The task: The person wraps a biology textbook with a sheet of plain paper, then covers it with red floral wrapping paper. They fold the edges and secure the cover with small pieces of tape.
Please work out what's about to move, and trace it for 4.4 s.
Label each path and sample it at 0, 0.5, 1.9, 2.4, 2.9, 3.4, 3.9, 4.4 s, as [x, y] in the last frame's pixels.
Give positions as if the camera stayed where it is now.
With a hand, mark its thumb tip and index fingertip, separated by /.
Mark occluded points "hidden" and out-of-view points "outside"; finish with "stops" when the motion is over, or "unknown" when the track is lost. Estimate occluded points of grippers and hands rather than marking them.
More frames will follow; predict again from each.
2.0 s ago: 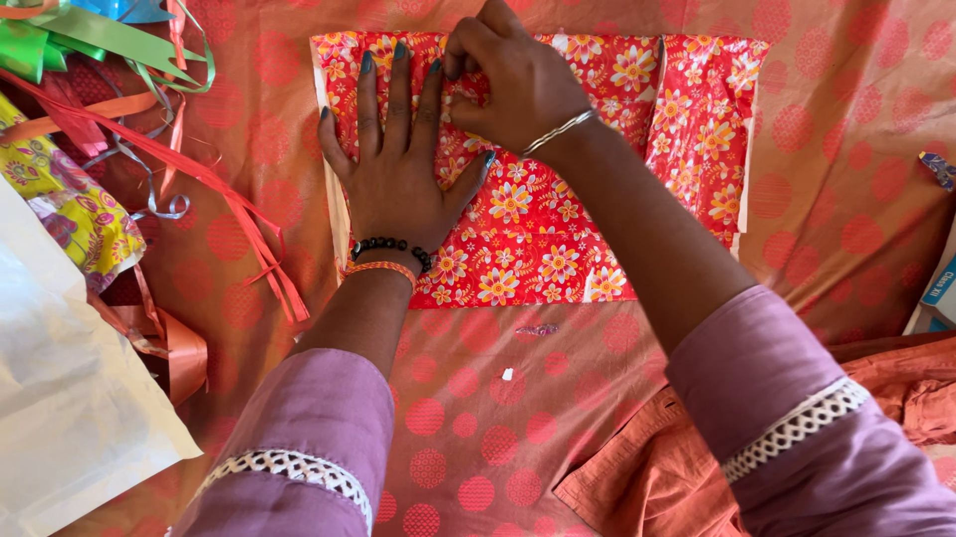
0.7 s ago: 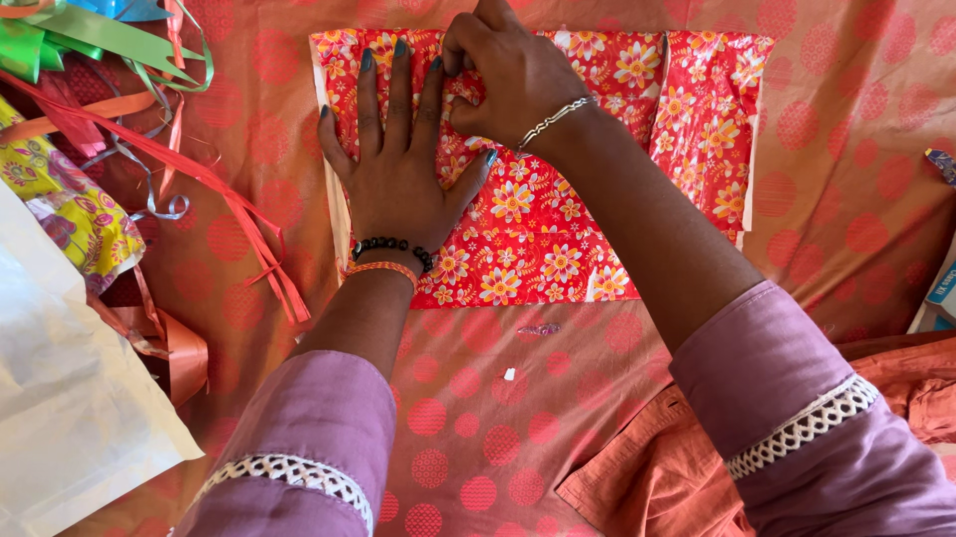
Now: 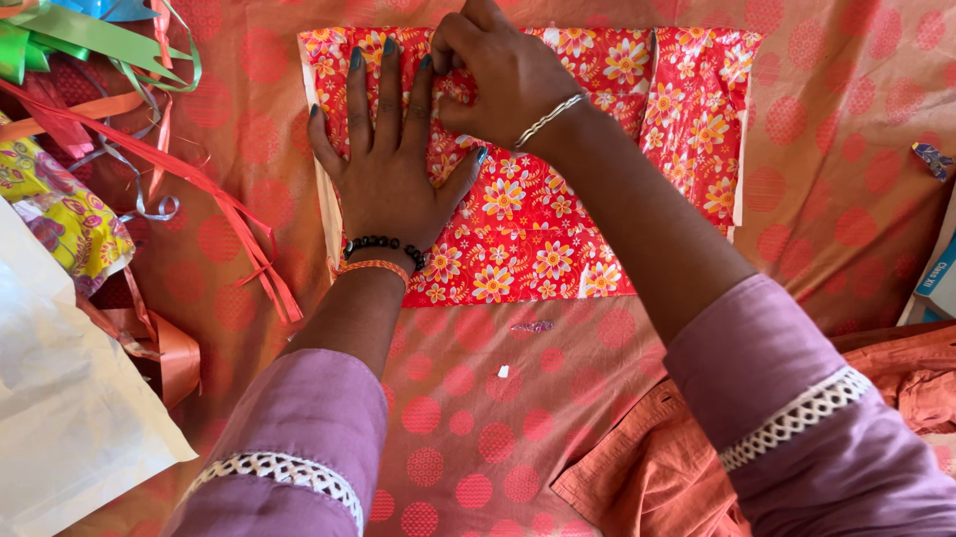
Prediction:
right hand: [449, 104]/[450, 58] [457, 100]/[455, 61] [456, 107]/[467, 95] [448, 102]/[465, 88] [456, 96]/[468, 79] [455, 104]/[470, 86] [455, 102]/[465, 79] [454, 82]/[466, 66]

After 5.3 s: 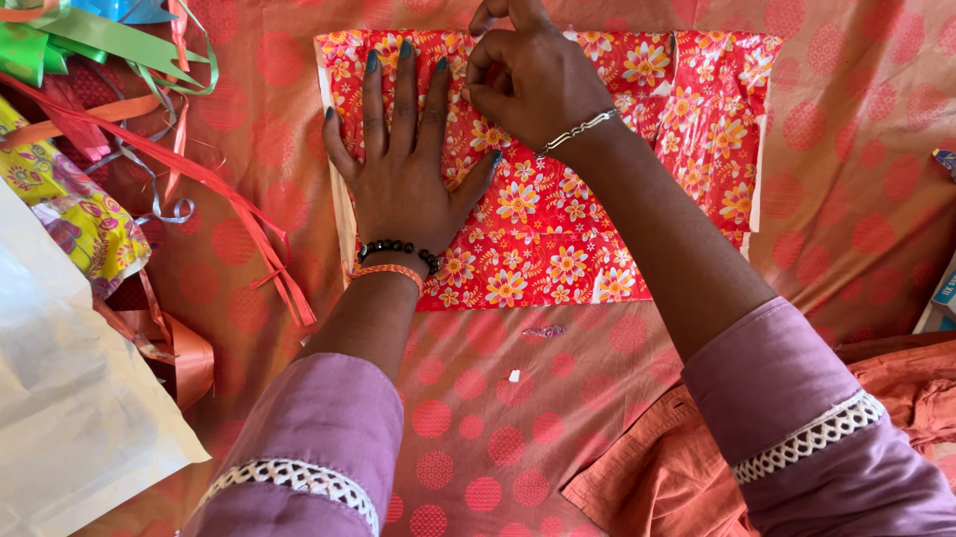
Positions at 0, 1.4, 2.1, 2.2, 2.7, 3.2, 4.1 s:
right hand: [473, 88]/[484, 78] [469, 79]/[467, 64] [471, 64]/[472, 48] [471, 59]/[472, 48] [483, 48]/[476, 46] [464, 81]/[476, 69] [468, 71]/[482, 61]

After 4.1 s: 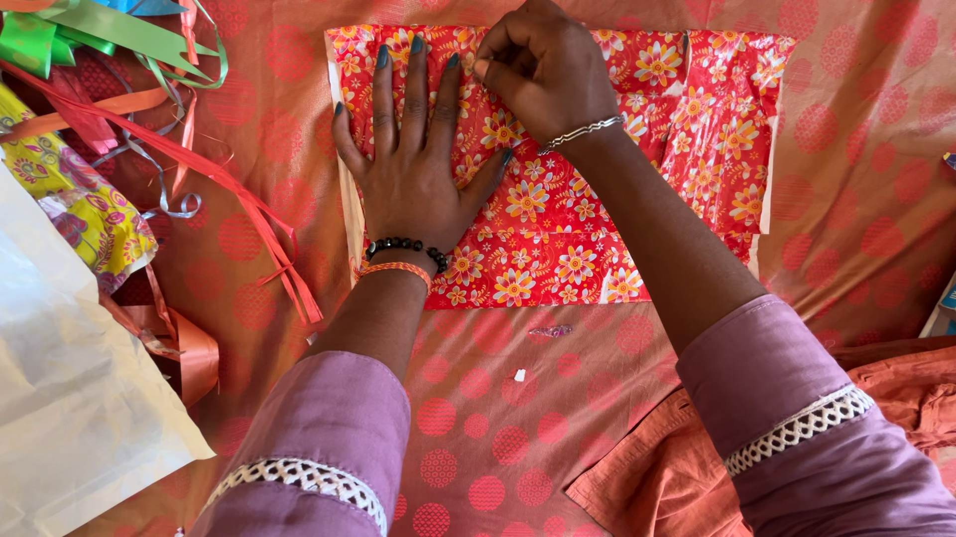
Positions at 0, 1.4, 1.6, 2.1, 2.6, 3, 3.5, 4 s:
left hand: [503, 151]/[450, 63] [503, 152]/[451, 64] [503, 153]/[451, 66] [504, 153]/[452, 68] [504, 157]/[455, 65] [481, 153]/[442, 56] [547, 297]/[548, 206] [549, 299]/[540, 202]
right hand: [480, 68]/[493, 58] [475, 44]/[483, 41] [473, 34]/[488, 29] outside/[511, 13] [605, 167]/[596, 171] [632, 190]/[610, 188] [644, 177]/[626, 168] [611, 201]/[616, 196]

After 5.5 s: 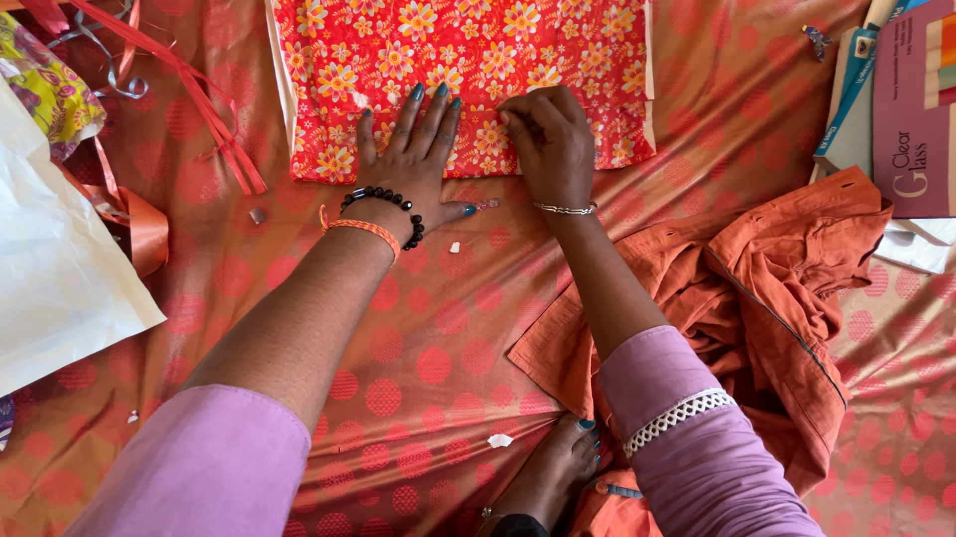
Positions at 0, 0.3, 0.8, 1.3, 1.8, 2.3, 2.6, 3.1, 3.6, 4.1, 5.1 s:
small strip of clear tape with purple print residue: [484, 204] [484, 204] [484, 204] [484, 204] [484, 204] [484, 204] [484, 204] [476, 206] [477, 153] [478, 100] [402, 100]
left hand: [476, 215]/[452, 106] [476, 216]/[453, 107] [473, 214]/[454, 104] [472, 216]/[454, 104] [470, 216]/[456, 102] [460, 227]/[458, 103] [461, 228]/[459, 103] [459, 230]/[459, 103] [457, 231]/[455, 106] [458, 233]/[452, 103] [455, 226]/[389, 106]
right hand: [507, 112]/[511, 109] [501, 120]/[508, 112] [499, 114]/[506, 93] [527, 96]/[525, 73] [524, 144]/[505, 96] [514, 189]/[513, 174] [487, 212]/[495, 191] [480, 220]/[475, 201] [489, 210]/[492, 198] [482, 106]/[486, 98] [405, 97]/[412, 87]

